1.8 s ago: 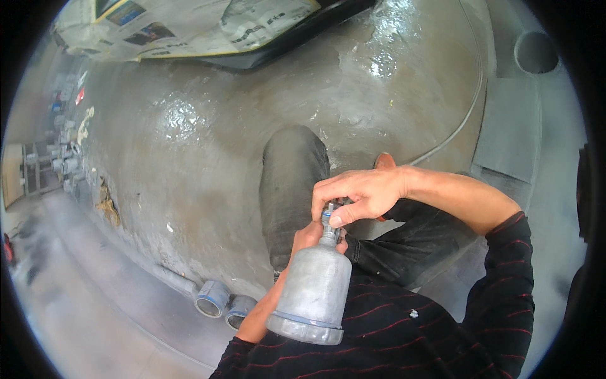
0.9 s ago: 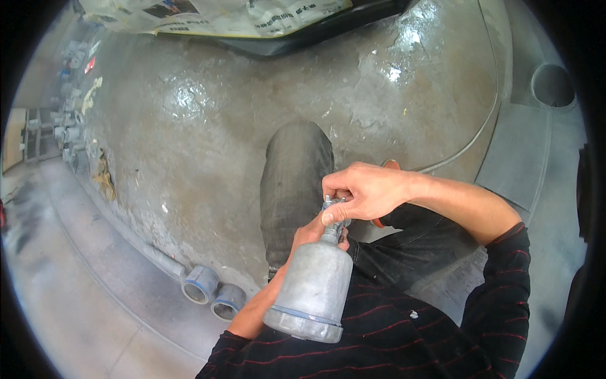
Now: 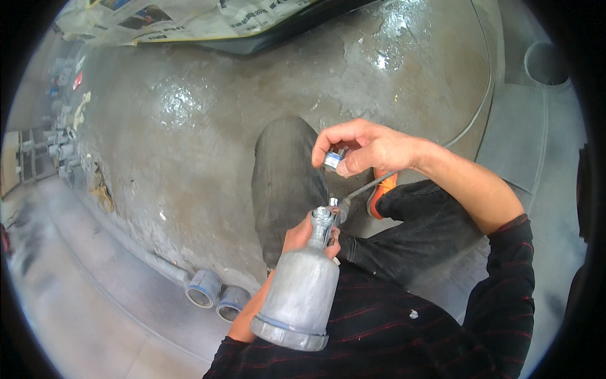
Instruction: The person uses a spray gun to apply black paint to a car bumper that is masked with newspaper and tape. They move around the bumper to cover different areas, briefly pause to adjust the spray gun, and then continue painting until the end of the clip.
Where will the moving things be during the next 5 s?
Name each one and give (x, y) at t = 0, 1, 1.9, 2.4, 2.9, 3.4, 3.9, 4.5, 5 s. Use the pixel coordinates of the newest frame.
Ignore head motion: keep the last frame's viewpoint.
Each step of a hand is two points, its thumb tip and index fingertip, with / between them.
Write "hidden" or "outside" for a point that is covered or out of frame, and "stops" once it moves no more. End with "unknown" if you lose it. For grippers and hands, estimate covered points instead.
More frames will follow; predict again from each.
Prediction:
silver spray gun: (305, 282) (300, 287) (300, 272) (292, 266) (289, 259) (288, 231) (289, 226) (294, 260) (297, 268)
round metal air cap with blue ring: (332, 160) hidden (333, 160) (307, 162) hidden hidden hidden (265, 113) (277, 188)
pale yellow cloth: hidden hidden (339, 261) hidden hidden hidden hidden hidden (263, 257)
left hand: (339, 240)/(333, 209) (337, 249)/(333, 232) (333, 228)/(308, 206) (324, 244)/(294, 209) (321, 223)/(306, 193) (319, 187)/(310, 156) (309, 179)/(305, 148) (284, 229)/(300, 209) (274, 223)/(278, 205)
right hand: (342, 172)/(319, 166) (318, 209)/(334, 205) (334, 134)/(317, 154) (319, 167)/(282, 154) unknown

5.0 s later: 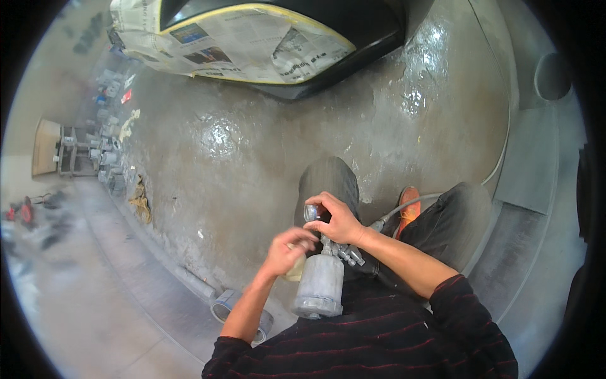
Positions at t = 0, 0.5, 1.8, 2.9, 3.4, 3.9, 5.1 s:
round metal air cap with blue ring: (313, 212) (301, 224) (302, 210) (298, 223) (301, 221) hidden (303, 194)
pale yellow cloth: (295, 269) (296, 261) (316, 250) (294, 259) (299, 259) (313, 256) (316, 237)
left hand: (308, 241)/(312, 227) (288, 210)/(306, 235) (296, 206)/(305, 220) (275, 200)/(304, 225) (287, 201)/(308, 228) (293, 202)/(309, 215) (281, 186)/(309, 200)
right hand: (308, 228)/(308, 206) (302, 236)/(309, 219) (305, 206)/(305, 210) (304, 232)/(298, 211) (304, 226)/(312, 214) (307, 225)/(322, 212) (308, 204)/(320, 195)

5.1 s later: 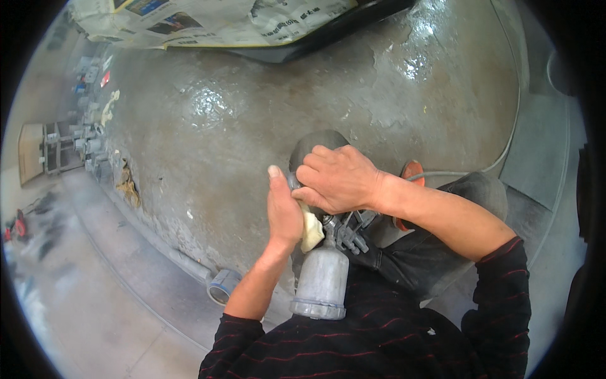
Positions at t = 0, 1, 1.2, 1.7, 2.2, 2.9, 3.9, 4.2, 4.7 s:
round metal air cap with blue ring: (294, 180) (295, 179) (301, 177) (305, 178) (307, 172) (322, 148) (329, 169) (337, 177) (344, 209)
pale yellow cloth: (312, 230) (322, 218) (319, 217) (328, 217) (320, 220) (298, 265) (307, 281) hidden hidden
left hand: (267, 171)/(301, 185) (297, 172)/(299, 182) (279, 165)/(300, 175) (293, 172)/(310, 181) (274, 161)/(317, 172) (306, 225)/(306, 220) (318, 235)/(334, 233) (322, 237)/(337, 229) (329, 233)/(349, 228)
right hand: (300, 193)/(315, 180) (295, 173)/(309, 180) (302, 171)/(313, 180) (303, 169)/(324, 193) (311, 184)/(300, 161) (339, 133)/(305, 148) (343, 155)/(306, 171) (336, 184)/(331, 181) (355, 211)/(333, 209)

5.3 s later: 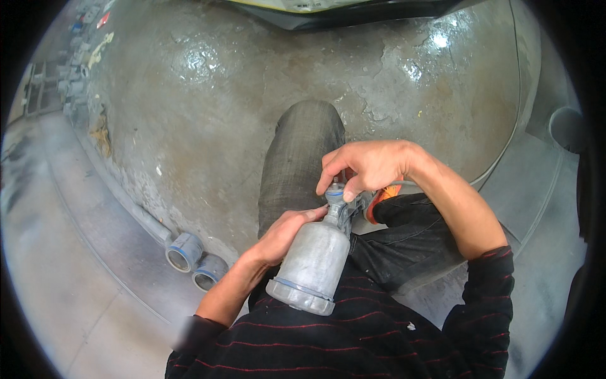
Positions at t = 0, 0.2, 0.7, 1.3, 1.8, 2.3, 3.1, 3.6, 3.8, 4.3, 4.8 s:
silver spray gun: (317, 254) (317, 254) (319, 251) (306, 235) (305, 239) (299, 238) (297, 234) (299, 231) (297, 229) (299, 229) (281, 195)
round metal air cap with blue ring: (336, 194) (335, 190) (340, 182) (330, 172) (326, 168) (324, 171) (324, 167) (316, 161) (317, 169) (321, 166) (325, 131)
left hand: (315, 212)/(330, 209) (316, 211)/(334, 209) (317, 203)/(334, 211) (301, 185)/(321, 193) (298, 191)/(315, 199) (297, 191)/(314, 201) (294, 183)/(312, 191) (289, 179)/(313, 180) (287, 181)/(310, 185) (286, 179)/(301, 186) (332, 181)/(323, 171)
right hand: (347, 199)/(324, 192) (335, 199)/(341, 186) (334, 188)/(352, 179) (318, 173)/(331, 176) (311, 182)/(336, 174) (319, 187)/(326, 168) (317, 178)/(327, 169) (309, 171)/(332, 168) (305, 163)/(323, 172) (303, 181)/(315, 176) (307, 141)/(321, 141)

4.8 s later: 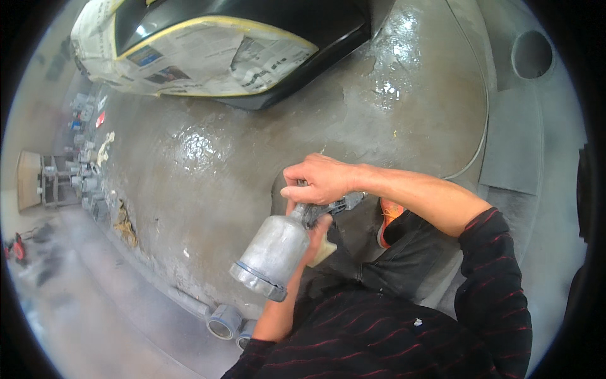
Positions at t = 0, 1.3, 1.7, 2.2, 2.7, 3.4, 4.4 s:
silver spray gun: (281, 242) (277, 268) (256, 268) (271, 253) (325, 246) (404, 181) (438, 121)
round metal air cap with blue ring: (301, 184) (303, 215) (305, 206) (308, 196) (310, 188) (348, 191) (386, 155)
pale yellow cloth: (323, 251) (317, 274) (305, 275) (316, 270) (319, 258) (321, 241) (351, 250)
left hand: (325, 221)/(317, 216) (322, 235)/(310, 229) (307, 238)/(301, 229) (319, 221)/(314, 220) (345, 231)/(332, 214) (332, 174)/(331, 199) (359, 185)/(369, 172)
right hand: (288, 196)/(302, 193) (293, 230)/(299, 217) (285, 238)/(293, 217) (283, 204)/(296, 208) (358, 225)/(329, 199) (364, 214)/(365, 214) (406, 176)/(390, 174)

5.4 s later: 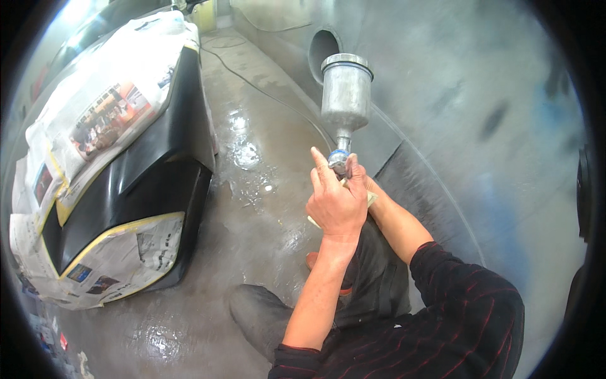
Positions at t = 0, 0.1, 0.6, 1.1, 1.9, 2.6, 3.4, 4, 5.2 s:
silver spray gun: (345, 121) (348, 122) (355, 125) (357, 126) (312, 171) (291, 180) (277, 194) (274, 165) (285, 143)
round metal air cap with blue ring: (339, 161) (342, 164) (349, 162) (355, 160) (288, 205) (274, 194) (264, 212) (262, 177) (272, 154)
pale yellow cloth: (367, 200) (369, 197) (322, 213) (374, 225) (306, 252) (259, 354) (265, 342) (263, 352) (263, 356)
left hand: (361, 161)/(311, 150) (358, 162)/(316, 152) (359, 161)/(327, 148) (378, 192)/(325, 174) (292, 216)/(281, 209) (234, 323)/(248, 325) (249, 311)/(260, 317) (242, 321)/(254, 325) (246, 332)/(258, 338)
right hand: (346, 163)/(325, 177) (351, 166)/(330, 180) (367, 174)/(351, 194) (366, 174)/(351, 190) (315, 217)/(306, 223) (288, 206)/(280, 206) (283, 224)/(281, 224) (274, 193)/(276, 193) (280, 170)/(280, 175)

